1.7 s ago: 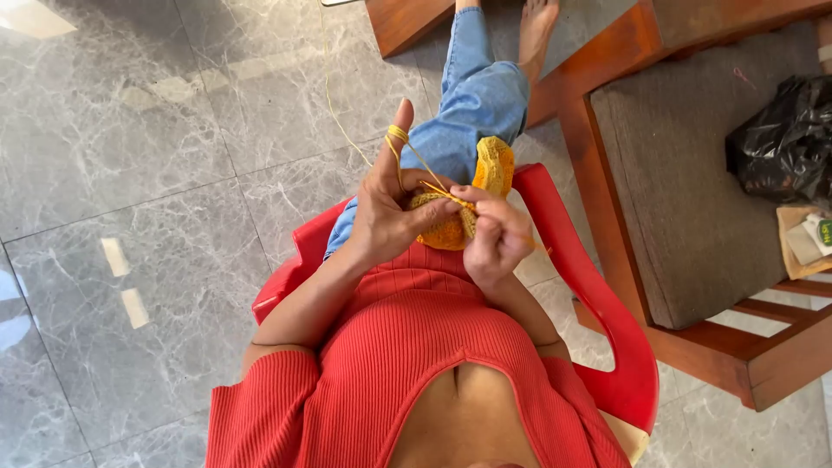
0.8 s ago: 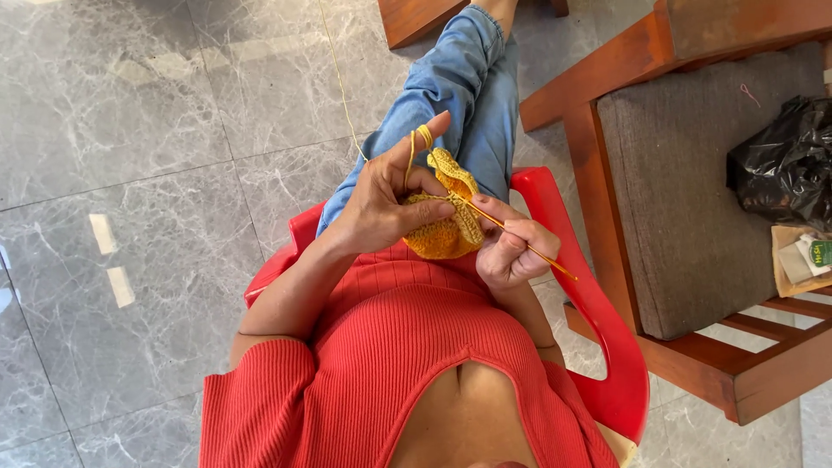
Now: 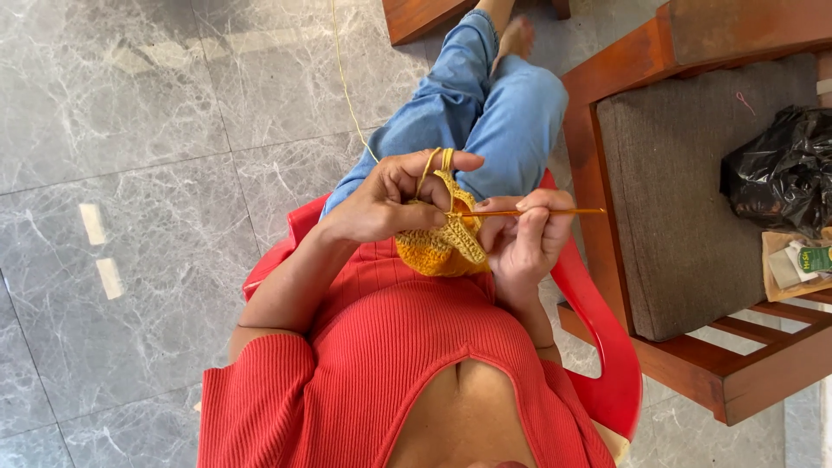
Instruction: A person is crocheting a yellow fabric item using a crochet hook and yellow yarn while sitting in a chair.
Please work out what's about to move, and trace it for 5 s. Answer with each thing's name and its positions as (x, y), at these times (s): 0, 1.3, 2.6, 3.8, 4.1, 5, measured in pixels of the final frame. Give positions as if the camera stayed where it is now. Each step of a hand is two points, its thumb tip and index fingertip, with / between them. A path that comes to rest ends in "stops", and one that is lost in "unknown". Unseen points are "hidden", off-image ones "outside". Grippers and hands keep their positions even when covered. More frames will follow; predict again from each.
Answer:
orange metal crochet hook: (526, 212) (491, 208) (508, 236) (513, 199) (481, 218) (522, 217)
left hand: (447, 220)/(479, 156) (463, 204)/(440, 116) (443, 203)/(461, 150) (466, 232)/(459, 126) (456, 215)/(460, 147) (450, 215)/(466, 170)
right hand: (544, 210)/(528, 211) (496, 207)/(485, 195) (512, 245)/(508, 233) (531, 200)/(520, 195) (470, 213)/(471, 208) (543, 217)/(527, 209)

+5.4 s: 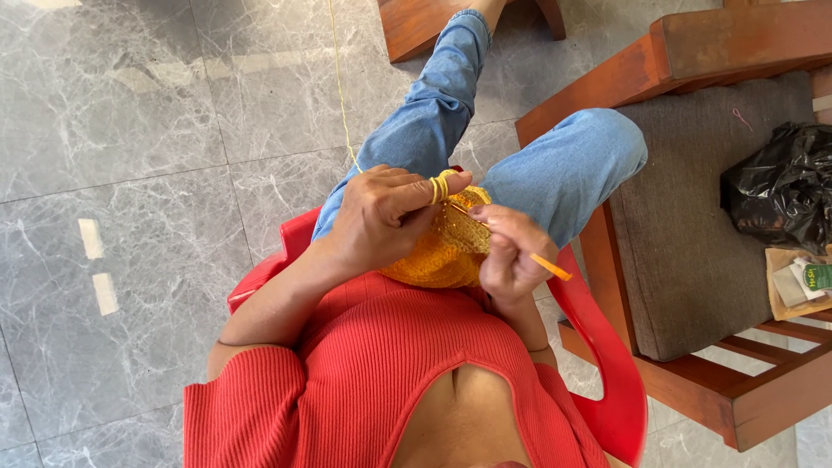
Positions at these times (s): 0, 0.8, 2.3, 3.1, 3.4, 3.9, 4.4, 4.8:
orange metal crochet hook: (510, 239) (509, 245) (535, 232) (487, 231) (486, 227) (517, 249) (524, 236) (494, 228)
left hand: (438, 204)/(460, 180) (434, 200)/(454, 162) (413, 155)/(426, 158) (471, 234)/(456, 138) (471, 235)/(460, 136) (464, 220)/(466, 147) (444, 230)/(472, 182) (465, 235)/(472, 152)
right hand: (497, 233)/(491, 223) (509, 250)/(502, 236) (551, 225)/(533, 225) (487, 243)/(486, 235) (484, 239)/(479, 225) (521, 259)/(517, 244) (539, 241)/(521, 233) (503, 235)/(496, 224)

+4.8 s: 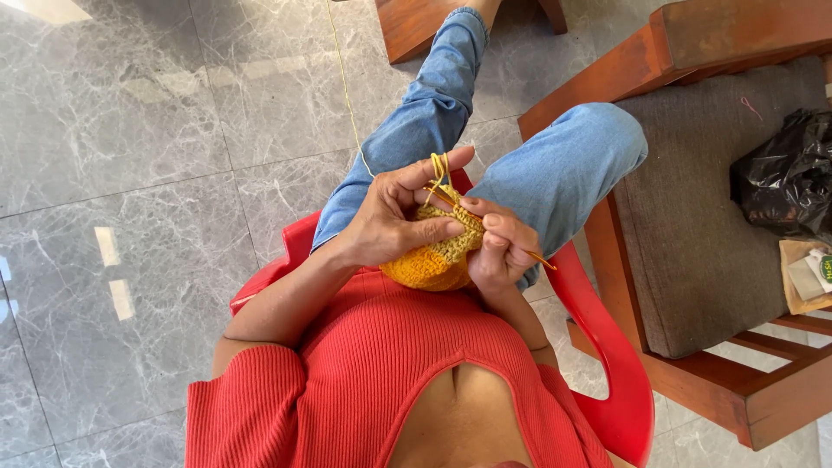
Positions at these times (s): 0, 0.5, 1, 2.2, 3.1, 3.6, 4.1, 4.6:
orange metal crochet hook: (491, 227) (515, 215) (512, 240) (510, 237) (503, 260) (502, 266) (509, 266) (510, 229)
left hand: (460, 235)/(465, 151) (440, 184)/(410, 203) (375, 197)/(381, 228) (449, 228)/(410, 102) (444, 224)/(437, 117) (429, 248)/(469, 163) (420, 243)/(458, 172) (446, 235)/(458, 195)
right hand: (500, 234)/(494, 223) (538, 212)/(525, 210) (527, 237)/(516, 234) (524, 251)/(510, 237) (511, 276)/(508, 258) (517, 283)/(504, 266) (514, 279)/(504, 264) (524, 236)/(510, 226)

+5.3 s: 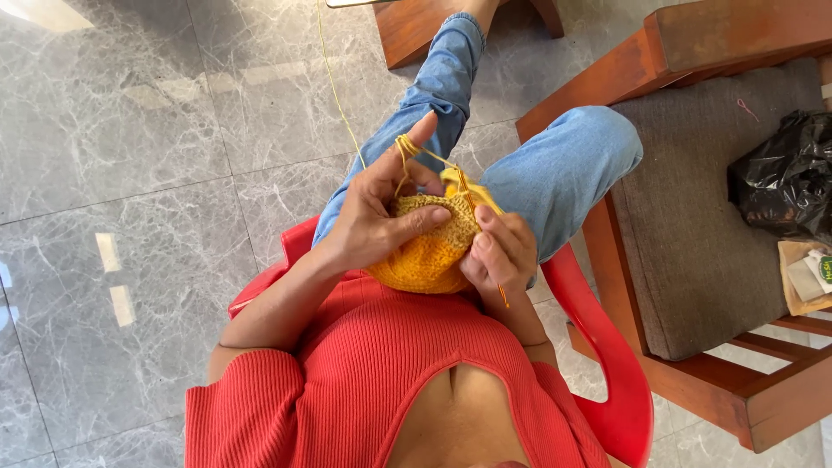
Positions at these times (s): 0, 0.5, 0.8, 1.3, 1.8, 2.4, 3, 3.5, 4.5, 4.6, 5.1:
yellow and orange crochet piece with attached yarn: (429, 244) (430, 255) (430, 252) (434, 249) (421, 246) (426, 248) (417, 237) (404, 214) (398, 222) (397, 225) (398, 230)
orange metal crochet hook: (482, 238) (499, 205) (521, 213) (514, 239) (456, 228) (512, 250) (452, 241) (444, 174) (499, 202) (496, 212) (496, 190)
left hand: (451, 215)/(427, 116) (460, 243)/(435, 121) (446, 237)/(434, 124) (441, 226)/(440, 144) (442, 210)/(418, 119) (437, 222)/(439, 135) (423, 212)/(384, 133) (415, 165)/(380, 97) (426, 190)/(408, 100) (423, 190)/(411, 106) (427, 206)/(434, 124)
right hand: (476, 242)/(476, 239) (530, 201)/(513, 196) (547, 208)/(529, 206) (510, 241)/(501, 230) (445, 234)/(444, 225) (519, 251)/(510, 242) (445, 256)/(437, 243) (441, 177)/(437, 161) (511, 202)/(504, 195) (505, 211)/(498, 204) (513, 187)/(498, 186)

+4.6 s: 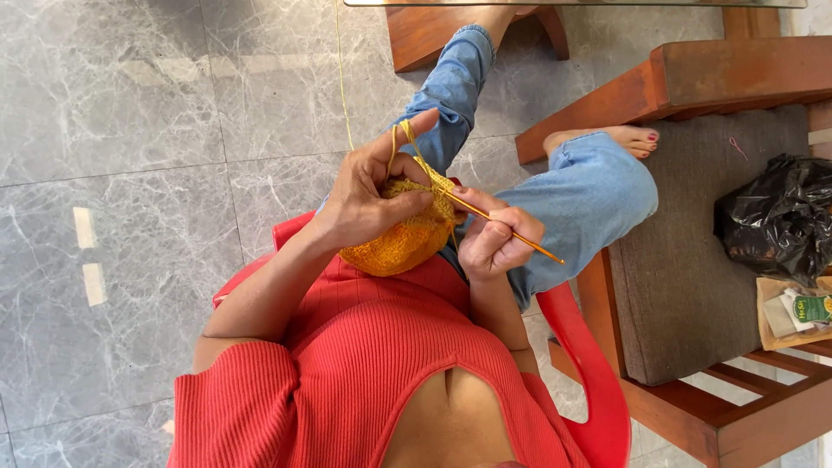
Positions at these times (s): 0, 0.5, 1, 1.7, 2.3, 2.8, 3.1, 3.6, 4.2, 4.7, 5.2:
yellow and orange crochet piece with attached yarn: (403, 230) (403, 235) (405, 232) (403, 230) (386, 240) (407, 235) (409, 231) (404, 235) (408, 233) (418, 219) (413, 226)
orange metal crochet hook: (501, 226) (503, 204) (450, 207) (496, 224) (508, 235) (491, 205) (476, 226) (506, 199) (514, 203) (457, 219) (496, 241)
left hand: (433, 198)/(431, 114) (437, 215)/(452, 134) (445, 213)/(411, 103) (436, 198)/(430, 125) (414, 233)/(449, 190) (445, 235)/(441, 192) (445, 207)/(441, 127) (439, 208)/(440, 145) (427, 208)/(441, 165) (429, 188)/(431, 136) (428, 200)/(437, 151)
right hand: (511, 226)/(504, 218) (521, 203)/(506, 200) (446, 218)/(449, 204) (507, 234)/(498, 219) (528, 237)/(508, 231) (511, 210)/(496, 205) (471, 236)/(468, 219) (536, 196)/(516, 190) (534, 201)/(518, 198) (445, 212)/(447, 200) (499, 252)/(492, 235)

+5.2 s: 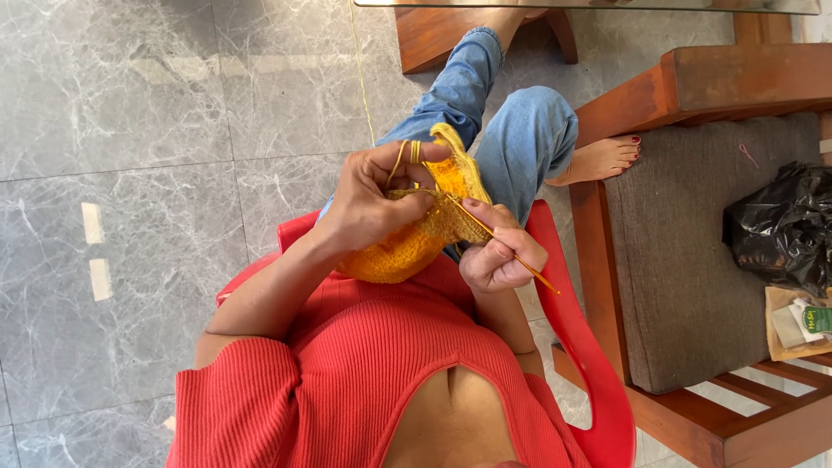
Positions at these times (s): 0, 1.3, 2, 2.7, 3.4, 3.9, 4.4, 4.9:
yellow and orange crochet piece with attached yarn: (419, 226) (422, 232) (406, 234) (405, 235) (409, 235) (409, 235) (396, 240) (393, 243)
orange metal crochet hook: (502, 243) (494, 221) (483, 219) (521, 235) (462, 213) (500, 238) (512, 249) (509, 247)
left hand: (434, 201)/(444, 152) (449, 261)/(427, 109) (449, 219)/(416, 103) (436, 229)/(456, 137) (463, 228)/(434, 110) (446, 209)/(439, 123) (433, 225)/(462, 158) (431, 241)/(471, 171)
right hand: (505, 254)/(498, 237) (508, 221)/(495, 219) (490, 229)/(484, 220) (538, 235)/(523, 233) (458, 225)/(459, 216) (503, 248)/(496, 229) (527, 257)/(516, 245) (515, 257)/(504, 244)

